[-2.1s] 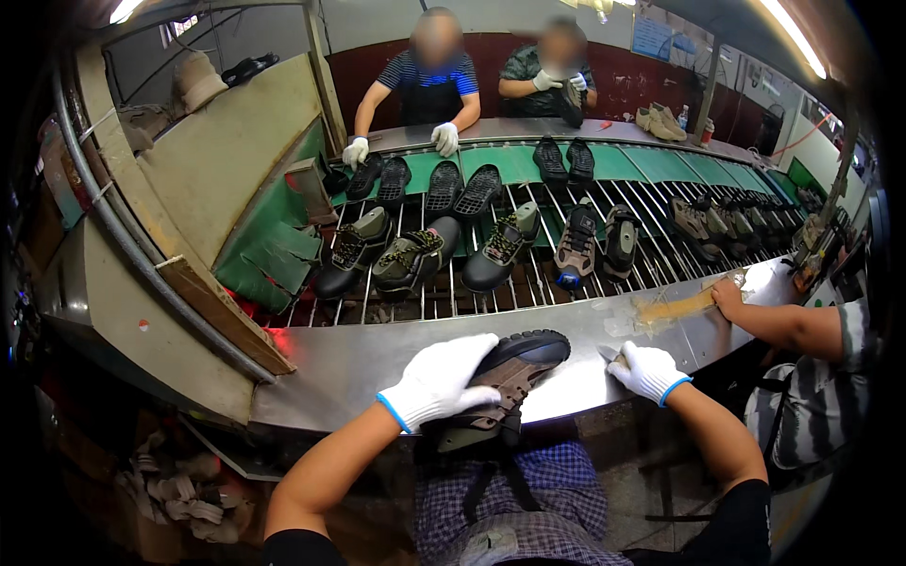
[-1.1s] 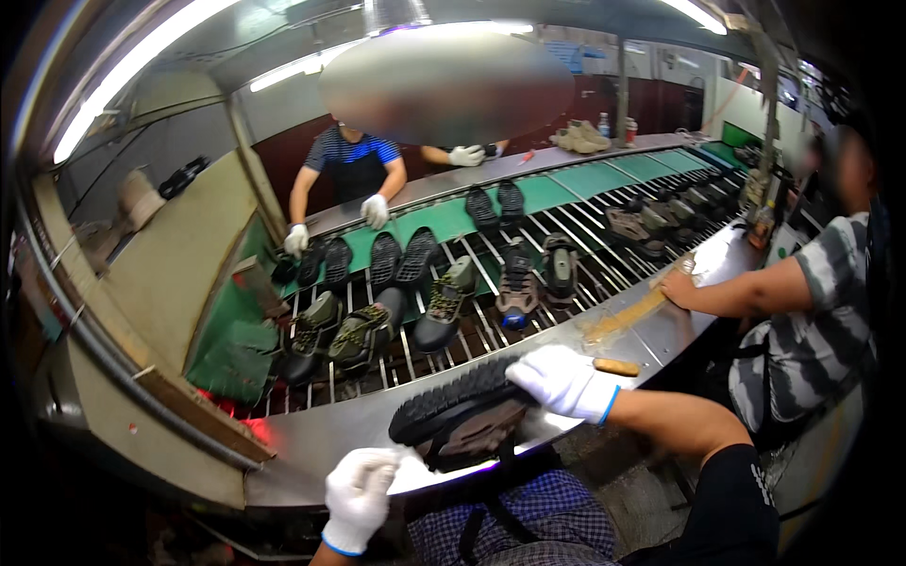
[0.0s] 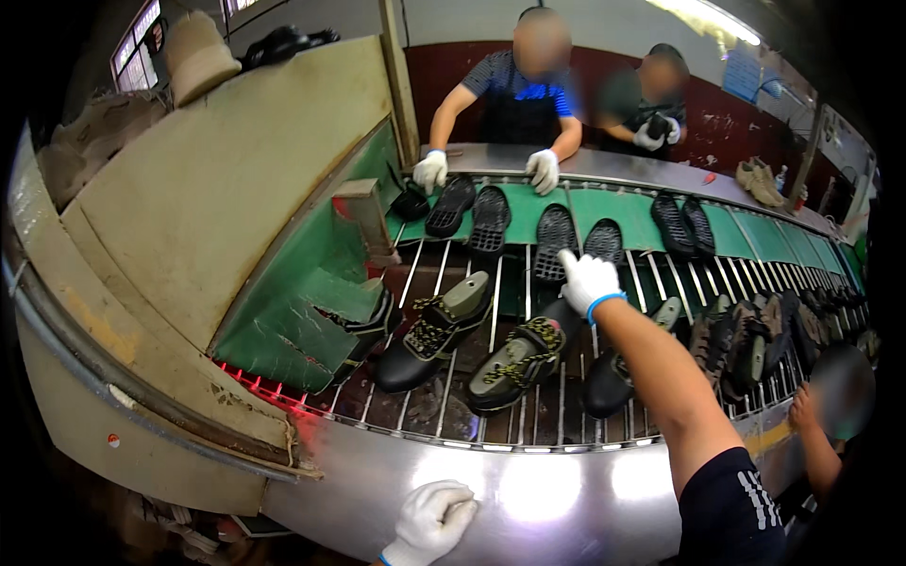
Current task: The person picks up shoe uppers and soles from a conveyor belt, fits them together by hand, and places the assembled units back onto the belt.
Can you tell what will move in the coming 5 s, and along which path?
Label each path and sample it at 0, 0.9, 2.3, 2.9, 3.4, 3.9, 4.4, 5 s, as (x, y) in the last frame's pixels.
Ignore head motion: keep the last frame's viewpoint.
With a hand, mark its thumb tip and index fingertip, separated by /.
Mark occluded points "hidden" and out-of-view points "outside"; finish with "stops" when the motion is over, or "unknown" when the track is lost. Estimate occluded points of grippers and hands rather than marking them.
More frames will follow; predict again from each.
black rubber sole: (555, 242) (554, 298) (419, 502) stops
black rubber sole: (603, 246) (583, 317) (550, 507) (550, 507) (550, 507) (550, 507) (550, 507) (526, 505)
black shoe upper with yellow laces: (617, 371) (617, 371) (617, 371) (631, 357) (623, 351) (668, 353) (698, 539) outside
left hand: (473, 503)/(468, 496) (465, 490)/(463, 480) (485, 555)/(465, 531) (503, 542)/(497, 523) (502, 537)/(487, 522) (504, 540)/(492, 524) (592, 560)/(578, 512) (576, 465)/(568, 429)
right hand: (568, 288)/(566, 255) (608, 337)/(613, 318) (643, 397)/(680, 364) (595, 371)/(649, 353) (618, 335)/(645, 333) (679, 329)/(658, 326) (769, 495)/(751, 450) (592, 565)/(567, 558)

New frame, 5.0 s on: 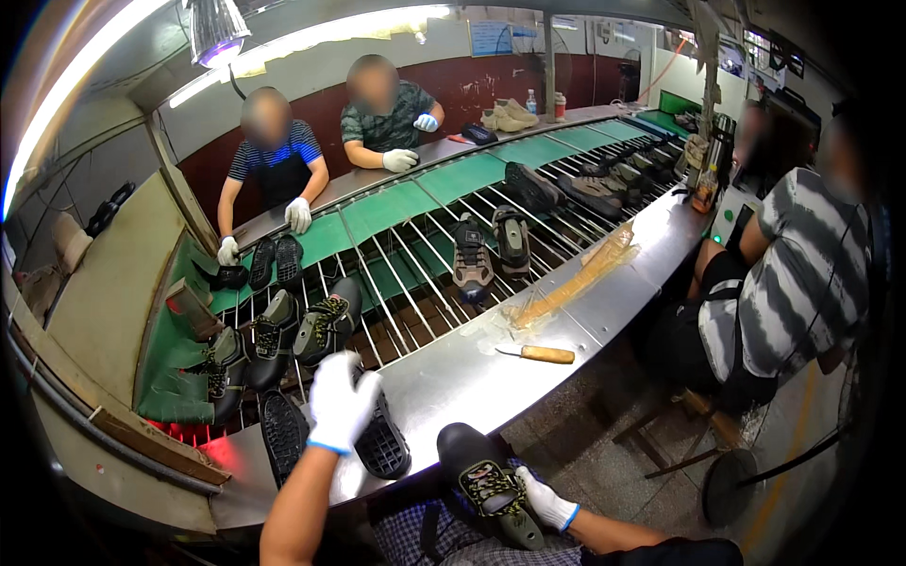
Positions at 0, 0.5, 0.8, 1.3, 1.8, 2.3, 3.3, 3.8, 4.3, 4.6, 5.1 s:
black rubber sole: (378, 432) (394, 416) (442, 475) (445, 470) (448, 478) (448, 470) (462, 492) (438, 492) (419, 492) (425, 479) (447, 469)
black shoe upper with yellow laces: (488, 484) (507, 474) (519, 489) (518, 514) (520, 519) (510, 522) (509, 510) (428, 517) (433, 526) (427, 530) (463, 527)
left hand: (375, 377)/(354, 356) (351, 367)/(356, 352) (429, 476)/(412, 426) (440, 476)/(436, 425) (449, 452)/(484, 435) (453, 447)/(489, 429) (476, 449)/(501, 437) (430, 482)/(402, 430) (442, 518)/(405, 504) (427, 489)/(408, 478) (429, 480)/(420, 467)
right hand: (514, 468)/(491, 476) (535, 444)/(496, 461) (538, 461)/(503, 485) (537, 484)/(505, 505) (538, 486)/(509, 507) (533, 490)/(501, 519) (534, 490)/(506, 510) (488, 478)/(477, 462) (442, 490)/(424, 448) (468, 493)/(442, 445) (471, 472)/(454, 448)

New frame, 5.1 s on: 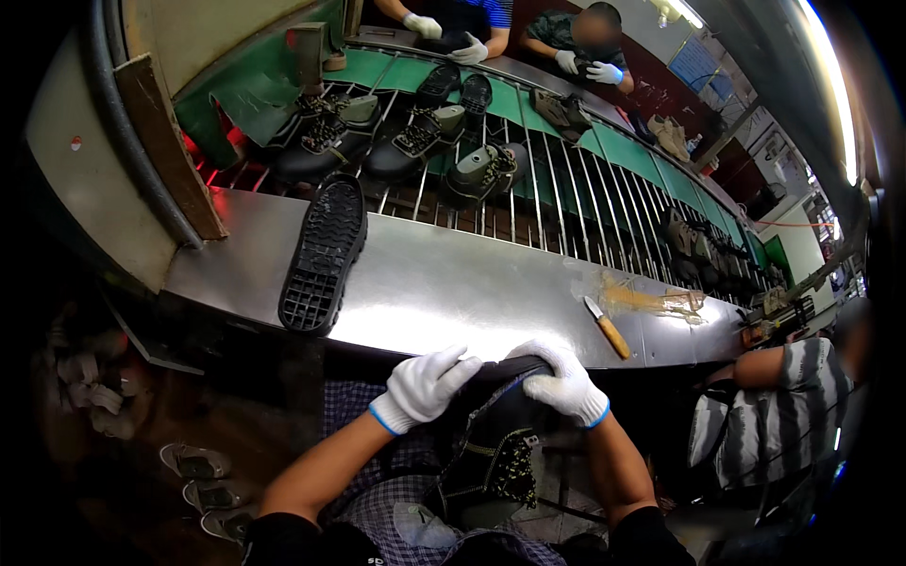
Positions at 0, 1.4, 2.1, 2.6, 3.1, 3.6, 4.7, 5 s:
black rubber sole: (493, 376) (495, 389) (498, 405) (468, 377) (439, 349) (449, 374) (458, 375) (460, 377)
black shoe upper with yellow laces: (495, 450) (497, 447) (507, 448) (498, 443) (425, 426) (431, 438) (433, 438) (432, 429)
left hand: (467, 376)/(483, 359) (467, 411)/(497, 363) (467, 443)/(498, 390) (503, 367)/(495, 368) (416, 309)/(429, 309) (433, 333)/(438, 342) (443, 326)/(445, 344) (439, 320)/(448, 334)
right hand: (519, 394)/(511, 359) (526, 419)/(521, 360) (533, 434)/(525, 369) (494, 411)/(521, 311) (461, 378)/(456, 354) (471, 405)/(485, 373) (472, 446)/(488, 391) (460, 477)/(470, 425)

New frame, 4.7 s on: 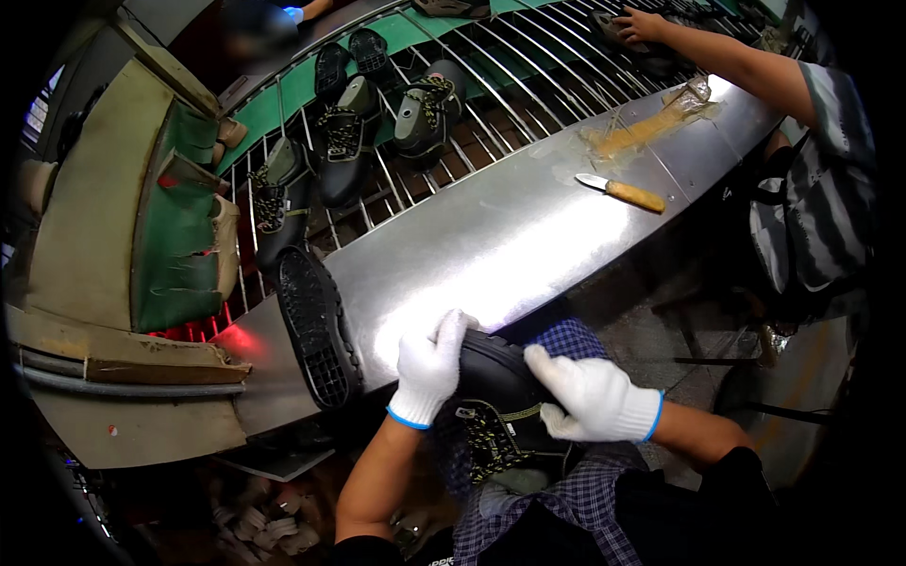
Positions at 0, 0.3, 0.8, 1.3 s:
left hand: (456, 314)/(473, 323) (447, 312)/(469, 313) (441, 322)/(443, 302) (431, 335)/(438, 311)
right hand: (550, 406)/(535, 349) (554, 438)/(537, 389) (467, 322)/(455, 312) (461, 397)/(446, 322)

